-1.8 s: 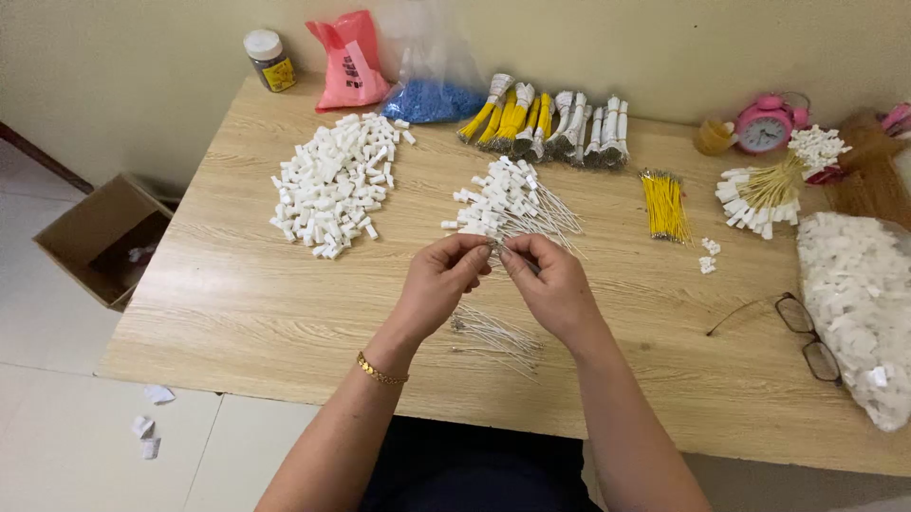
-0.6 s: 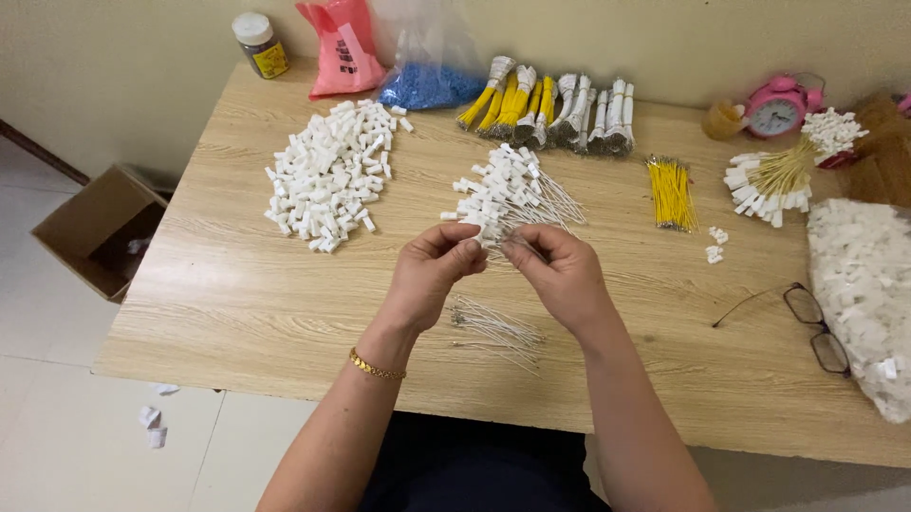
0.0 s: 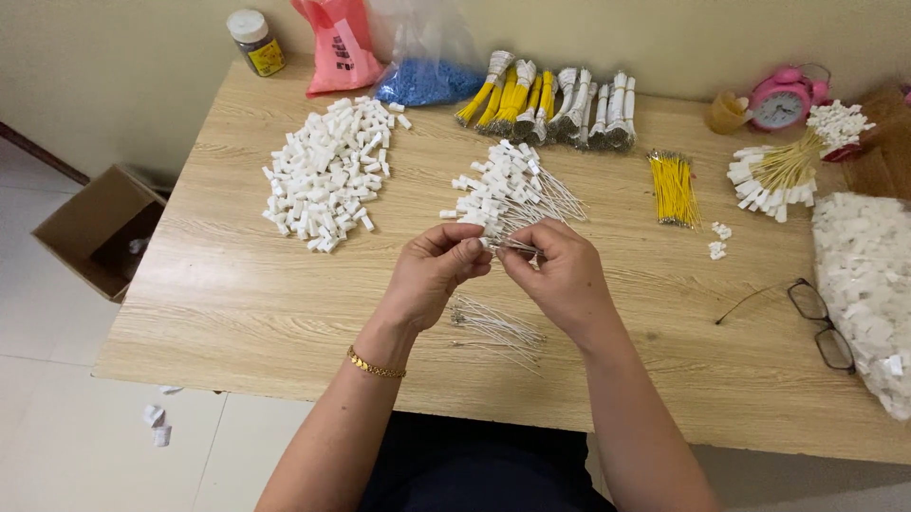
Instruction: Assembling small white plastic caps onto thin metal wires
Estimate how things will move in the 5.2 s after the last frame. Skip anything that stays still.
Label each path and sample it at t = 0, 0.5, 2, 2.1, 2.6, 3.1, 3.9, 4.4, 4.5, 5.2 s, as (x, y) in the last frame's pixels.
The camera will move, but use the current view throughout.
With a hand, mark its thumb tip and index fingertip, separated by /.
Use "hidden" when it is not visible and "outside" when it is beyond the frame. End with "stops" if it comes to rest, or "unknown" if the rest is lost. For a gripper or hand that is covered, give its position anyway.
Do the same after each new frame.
left hand: (478, 242)/(479, 232) (475, 235)/(485, 228) (369, 234)/(371, 223) (373, 232)/(372, 223) (445, 240)/(452, 227) (489, 245)/(489, 241) (481, 239)/(484, 236) (461, 224)/(478, 234) (462, 223)/(479, 235) (476, 222)/(482, 237)
right hand: (502, 254)/(507, 248) (509, 254)/(501, 248) (516, 237)/(515, 235) (512, 243)/(510, 241) (505, 249)/(502, 246) stops

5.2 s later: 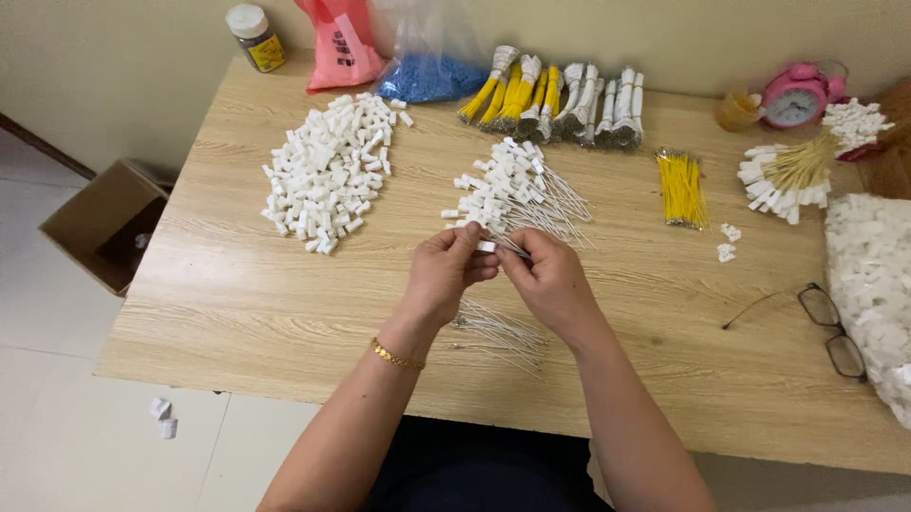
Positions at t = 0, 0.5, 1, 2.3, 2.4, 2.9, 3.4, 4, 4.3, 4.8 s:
bunch of thin white wires: (512, 247) (509, 228) (527, 212) (527, 231) (522, 237) stops
left hand: (475, 224)/(482, 239) (393, 218)/(380, 205) (385, 233)/(386, 234) (488, 229)/(493, 236) (487, 229)/(492, 236) (468, 222)/(477, 214) (472, 221)/(479, 221) (477, 223)/(479, 230) (481, 221)/(480, 227) (483, 217)/(482, 225)
right hand: (501, 254)/(502, 252) (503, 234)/(507, 238) (524, 219)/(521, 209) (528, 228)/(520, 232) (506, 241)/(509, 233) (508, 247)/(511, 236) (504, 245)/(507, 237) (506, 247)/(511, 240) (508, 240)/(510, 241) (502, 239)/(504, 236)

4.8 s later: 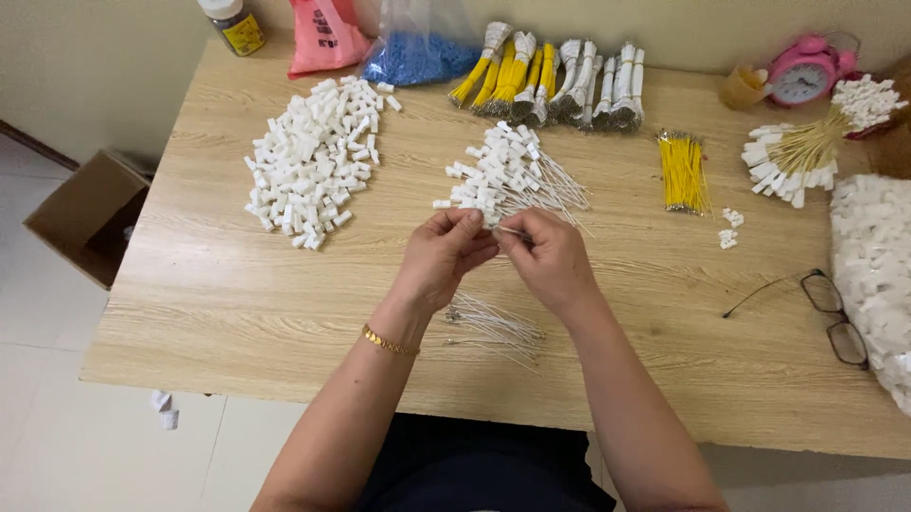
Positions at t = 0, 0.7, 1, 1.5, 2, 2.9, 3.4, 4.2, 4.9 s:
bunch of thin white wires: (515, 233) (525, 236) (490, 264) (512, 230) (518, 208) (511, 255) (504, 260) (533, 249) (518, 250)
handful of white plastic caps: hidden hidden hidden hidden (310, 205) (346, 266) (365, 255) stops
small white plastic cap: hidden hidden hidden hidden hidden hidden (490, 254) (476, 237) (480, 243)
left hand: (477, 212)/(475, 219) (437, 251)/(429, 230) (442, 267)/(433, 264) (398, 232)/(391, 217) (367, 224)/(353, 199) (408, 239)/(409, 232) (490, 252)/(491, 244) (462, 225)/(478, 228) (465, 226)/(477, 233)
right hand: (497, 236)/(499, 232) (521, 244)/(515, 244) (479, 271)/(477, 280) (500, 235)/(510, 235) (506, 214)/(512, 210) (513, 259)/(510, 256) (507, 266)/(503, 269) (513, 252)/(517, 243) (503, 256)/(503, 249)

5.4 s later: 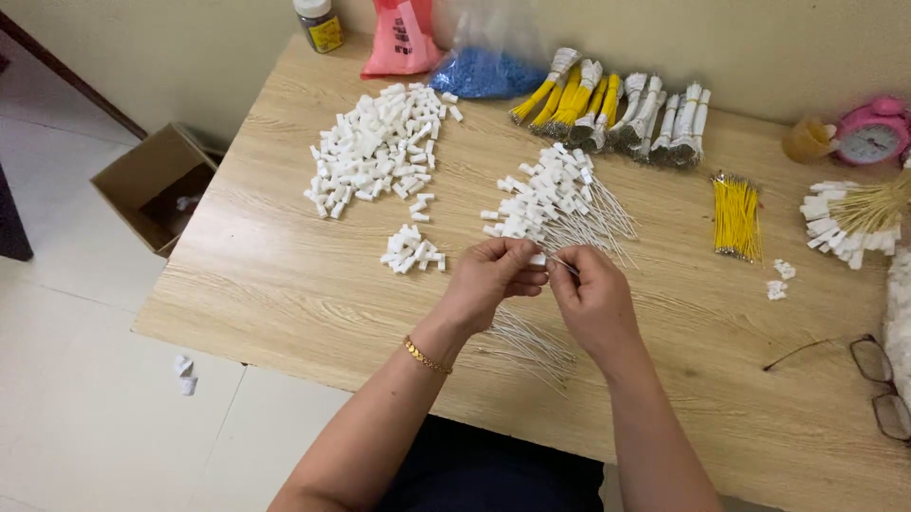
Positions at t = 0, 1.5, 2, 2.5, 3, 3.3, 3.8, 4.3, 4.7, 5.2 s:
bunch of thin white wires: (564, 265) (564, 260) (570, 264) (569, 259) (552, 240) (559, 218) (563, 227) (562, 251) stops
left hand: (531, 243)/(535, 252) (532, 252)/(535, 249) (523, 243)/(526, 244) (525, 236)/(527, 239) (532, 229)/(528, 229) (422, 208)/(422, 196) (427, 222)/(424, 218) (517, 226)/(515, 212) (516, 229)/(518, 223) (517, 237)/(524, 214)
right hand: (552, 267)/(551, 267) (549, 265)/(551, 253) (549, 265)/(551, 261) (556, 256)/(553, 256) (541, 249)/(543, 250) (558, 223)/(552, 221) (559, 233)/(555, 225) (553, 256)/(554, 251) stops

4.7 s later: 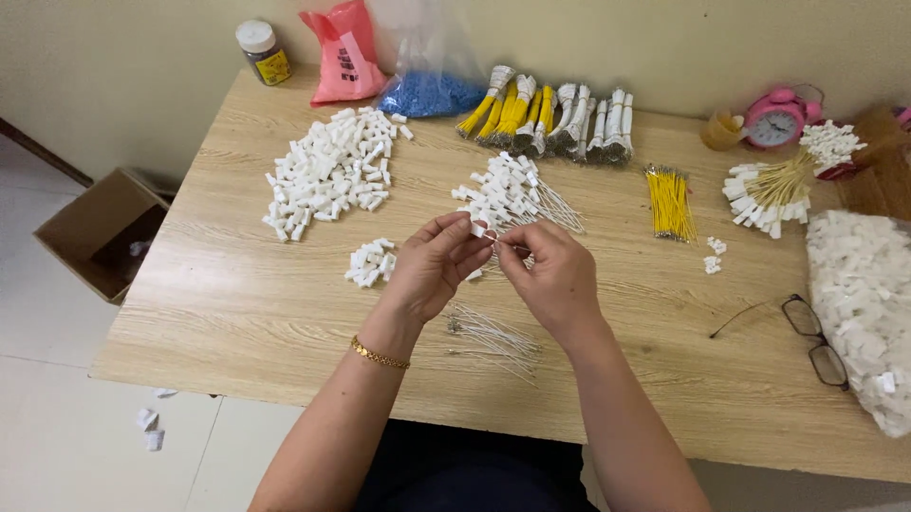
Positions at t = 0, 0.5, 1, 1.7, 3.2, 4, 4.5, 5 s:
bunch of thin white wires: hidden hidden hidden hidden (470, 318) (495, 270) (498, 281) (516, 278)
left hand: (466, 223)/(468, 219) (467, 230)/(472, 209) (473, 229)/(477, 221) (476, 230)/(477, 226) (453, 334)/(454, 333) (447, 293)/(441, 266) (459, 255)/(458, 239) (386, 275)/(387, 261)
right hand: (500, 246)/(501, 244) (501, 242)/(501, 241) (505, 242)/(506, 240) (506, 239)/(505, 242) (475, 322)/(479, 317) (489, 280)/(492, 276) (492, 290)/(485, 288) (499, 282)/(501, 274)

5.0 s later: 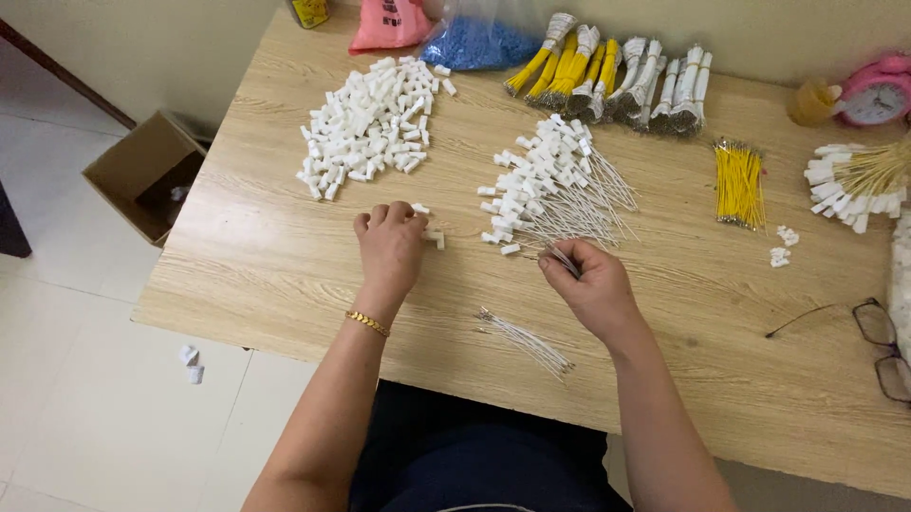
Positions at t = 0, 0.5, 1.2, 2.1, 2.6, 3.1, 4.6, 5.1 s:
bunch of thin white wires: (562, 260) (563, 261) (567, 238) (572, 230) (569, 227) (575, 224) (552, 236) (562, 227)
small white plastic cap: hidden hidden (509, 223) (521, 227) (532, 231) (538, 220) hidden hidden
left hand: (421, 243)/(422, 229) (444, 255)/(438, 235) (506, 238)/(515, 203) (505, 223)/(526, 217) (517, 227)/(528, 218) (523, 214)/(535, 207) (512, 239)/(528, 217) (523, 234)/(525, 233)
right hand: (543, 263)/(546, 254) (547, 260)/(544, 263) (546, 240)/(547, 237) (556, 236)/(560, 231) (553, 233)/(554, 229) (562, 224)/(563, 228) (549, 240)/(546, 242) (562, 227)/(553, 229)

